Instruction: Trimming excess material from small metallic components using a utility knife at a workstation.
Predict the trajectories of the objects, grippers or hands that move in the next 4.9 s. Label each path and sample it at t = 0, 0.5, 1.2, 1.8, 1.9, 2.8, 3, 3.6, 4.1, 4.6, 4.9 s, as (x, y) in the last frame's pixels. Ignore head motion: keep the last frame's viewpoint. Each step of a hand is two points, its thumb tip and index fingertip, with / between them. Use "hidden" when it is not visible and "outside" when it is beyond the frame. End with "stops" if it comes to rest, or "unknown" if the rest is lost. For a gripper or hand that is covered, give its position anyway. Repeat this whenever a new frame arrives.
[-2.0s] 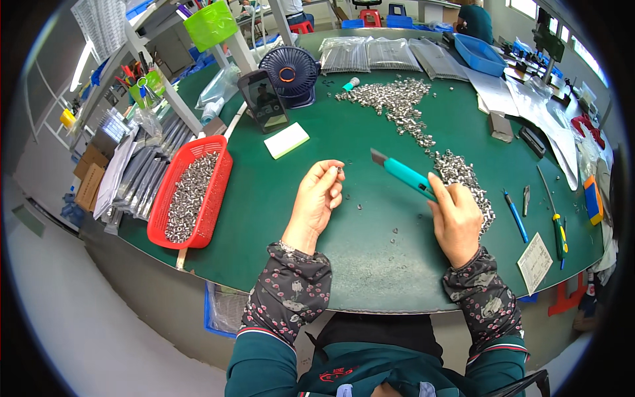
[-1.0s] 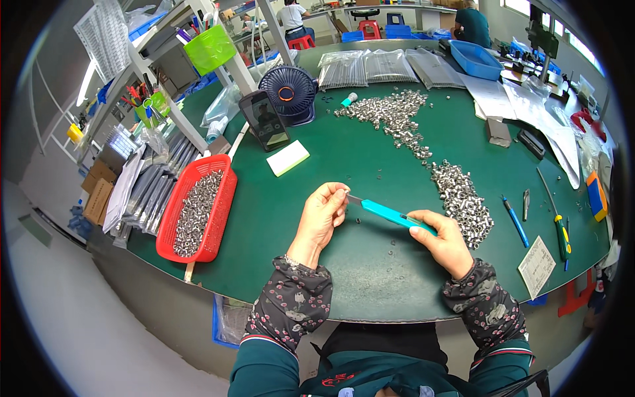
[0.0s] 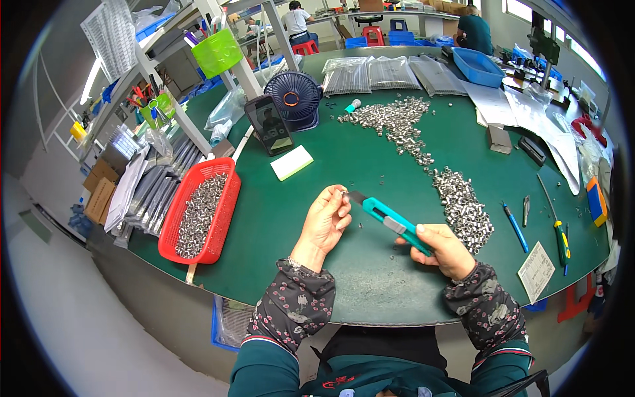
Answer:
teal utility knife: (396, 222) (391, 222) (397, 215) (394, 216) (395, 217) (405, 218) (406, 211) (423, 200) (450, 178) (454, 173) (453, 171)
small metal component: (345, 195) (346, 196) (347, 191) (350, 193) (351, 194) (357, 200) (354, 199) hidden hidden hidden hidden
left hand: (336, 190)/(343, 191) (337, 192)/(345, 191) (344, 193)/(346, 187) (345, 195)/(348, 187) (346, 195)/(349, 189) (353, 199)/(358, 196) (351, 200)/(357, 193) (208, 186)/(206, 181) (363, 228)/(368, 208) (450, 251)/(449, 235) (453, 245)/(451, 237)
right hand: (418, 226)/(401, 243) (411, 231)/(401, 243) (417, 228)/(406, 234) (416, 230)/(409, 234) (416, 231)/(411, 230) (424, 233)/(426, 217) (427, 233)/(427, 213) (439, 221)/(443, 199) (459, 209)/(464, 189) (463, 203)/(468, 183) (464, 201)/(469, 181)

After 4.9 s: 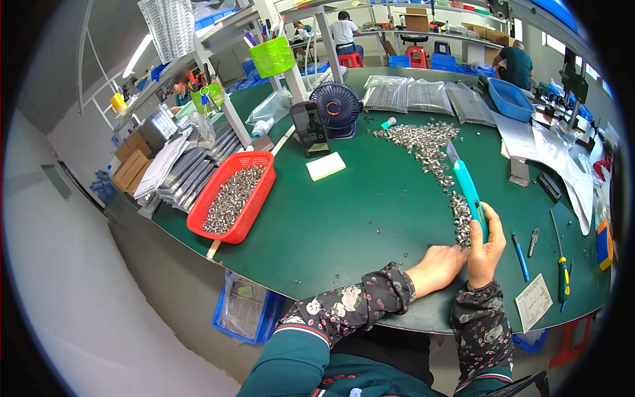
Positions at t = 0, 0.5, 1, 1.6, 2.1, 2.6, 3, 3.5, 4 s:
teal utility knife: (469, 194) (437, 216) (409, 233) (409, 233) (408, 233) (407, 234) (406, 235) (407, 237) (415, 238)
small metal component: hidden (388, 210) (367, 204) (371, 211) (370, 212) (368, 214) (367, 217) (367, 223) (374, 225)
left hand: (461, 265)/(460, 257) (382, 209)/(387, 203) (359, 200)/(367, 200) (367, 204)/(372, 211) (367, 204)/(369, 213) (366, 202)/(366, 215) (367, 204)/(361, 218) (369, 213)/(357, 224) (377, 215)/(371, 226)
right hand: (475, 222)/(482, 204) (446, 239)/(454, 220) (424, 251)/(428, 234) stops

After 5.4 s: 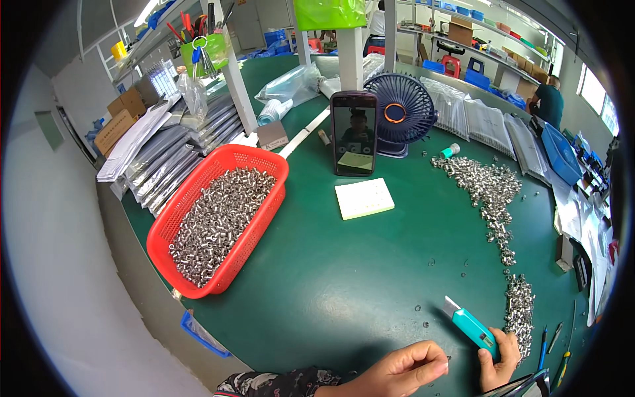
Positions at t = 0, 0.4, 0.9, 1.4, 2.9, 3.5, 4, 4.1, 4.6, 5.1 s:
teal utility knife: (477, 331) (476, 332) (479, 330) (478, 328) (487, 314) (457, 330) (457, 328) (458, 328) (458, 329) (476, 318)
small metal component: (449, 358) (448, 359) (449, 359) (449, 357) (412, 288) (418, 289) (418, 294) (418, 294) (416, 294) (414, 286)
left hand: (445, 368)/(446, 372) (442, 369)/(443, 373) (440, 361)/(442, 363) (443, 355)/(445, 355) (406, 285)/(408, 281) (415, 291)/(417, 284) (417, 293)/(421, 290) (417, 290)/(420, 289) (414, 286)/(416, 294) (410, 279)/(415, 285)
right hand: (484, 353)/(494, 332) (484, 353)/(494, 333) (485, 353)/(496, 332) (489, 351)/(499, 330) (498, 340)/(514, 324) (468, 356)/(471, 336) (469, 351)/(476, 333) (471, 351)/(480, 333) (473, 351)/(485, 334) (483, 339)/(496, 322)

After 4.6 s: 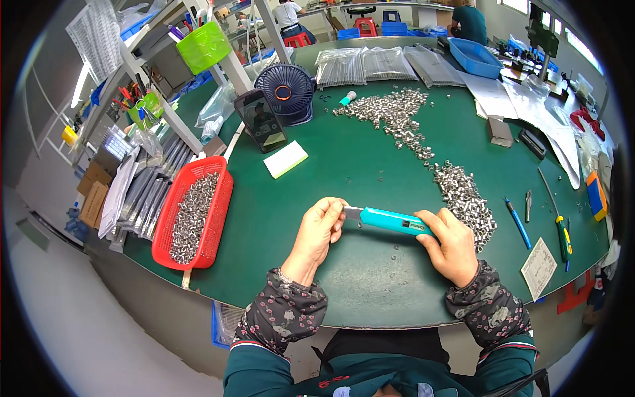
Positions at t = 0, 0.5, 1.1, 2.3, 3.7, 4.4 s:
teal utility knife: (393, 221) (413, 211) (396, 221) (392, 228) (392, 227) (428, 199)
small metal component: (343, 207) (338, 202) (340, 203) (339, 210) (339, 205) (331, 198)
left hand: (338, 201)/(345, 208) (331, 197)/(340, 201) (333, 199)/(340, 199) (331, 195)/(339, 214) (331, 199)/(339, 203) (325, 196)/(330, 198)
right hand: (423, 237)/(422, 218) (433, 227)/(434, 207) (420, 238)/(422, 220) (417, 243)/(418, 223) (416, 244)/(419, 224) (445, 223)/(449, 201)

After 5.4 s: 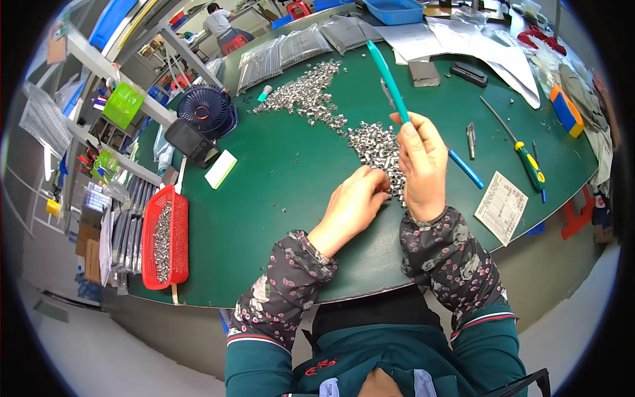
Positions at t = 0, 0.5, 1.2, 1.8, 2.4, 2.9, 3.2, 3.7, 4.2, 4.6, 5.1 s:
teal utility knife: (389, 82) (374, 89) (313, 192) (314, 200) (312, 200) (318, 175) (323, 180) (312, 194) (314, 200) (310, 201) (309, 201)
small metal component: hidden hidden (257, 187) (267, 196) (269, 197) (258, 193) (259, 191) (265, 191) (269, 194) stops
left hand: (384, 197)/(383, 189) (386, 204)/(381, 194) (249, 188)/(257, 185) (259, 189)/(270, 194) (259, 187)/(273, 200) (249, 187)/(262, 200) (254, 189)/(261, 190) (260, 190)/(267, 183) (262, 190)/(271, 189) (263, 190)/(274, 197) (264, 191)/(272, 200)
right hand: (404, 126)/(396, 119) (393, 133)/(388, 124) (338, 205)/(330, 183) (339, 211)/(331, 190) (340, 208)/(331, 188) (352, 193)/(340, 168) (350, 194)/(344, 171) (339, 205)/(335, 186) (337, 210)/(332, 193) (340, 209)/(332, 189) (343, 210)/(327, 190)

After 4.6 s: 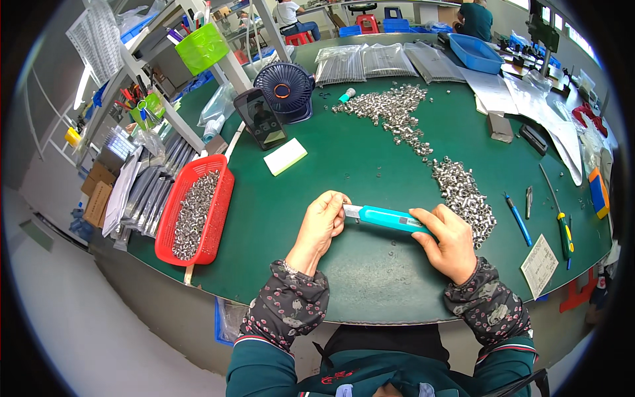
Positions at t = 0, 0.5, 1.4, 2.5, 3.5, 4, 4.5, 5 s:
teal utility knife: (391, 219) (391, 219) (393, 222) (408, 206) (395, 220) (391, 220) (394, 224) (413, 201)
small metal component: (343, 205) (343, 203) (344, 214) (333, 197) (343, 203) (343, 209) (344, 211) (336, 200)
left hand: (339, 194)/(347, 204) (338, 194)/(343, 206) (344, 196)/(336, 212) (327, 187)/(336, 200) (338, 193)/(344, 199) (339, 192)/(341, 208) (341, 194)/(341, 213) (330, 189)/(337, 203)
right hand: (417, 235)/(417, 213) (419, 236)/(416, 213) (422, 236)/(418, 213) (430, 225)/(431, 205) (416, 235)/(415, 220) (418, 235)/(422, 215) (427, 237)/(421, 222) (433, 220)/(437, 200)

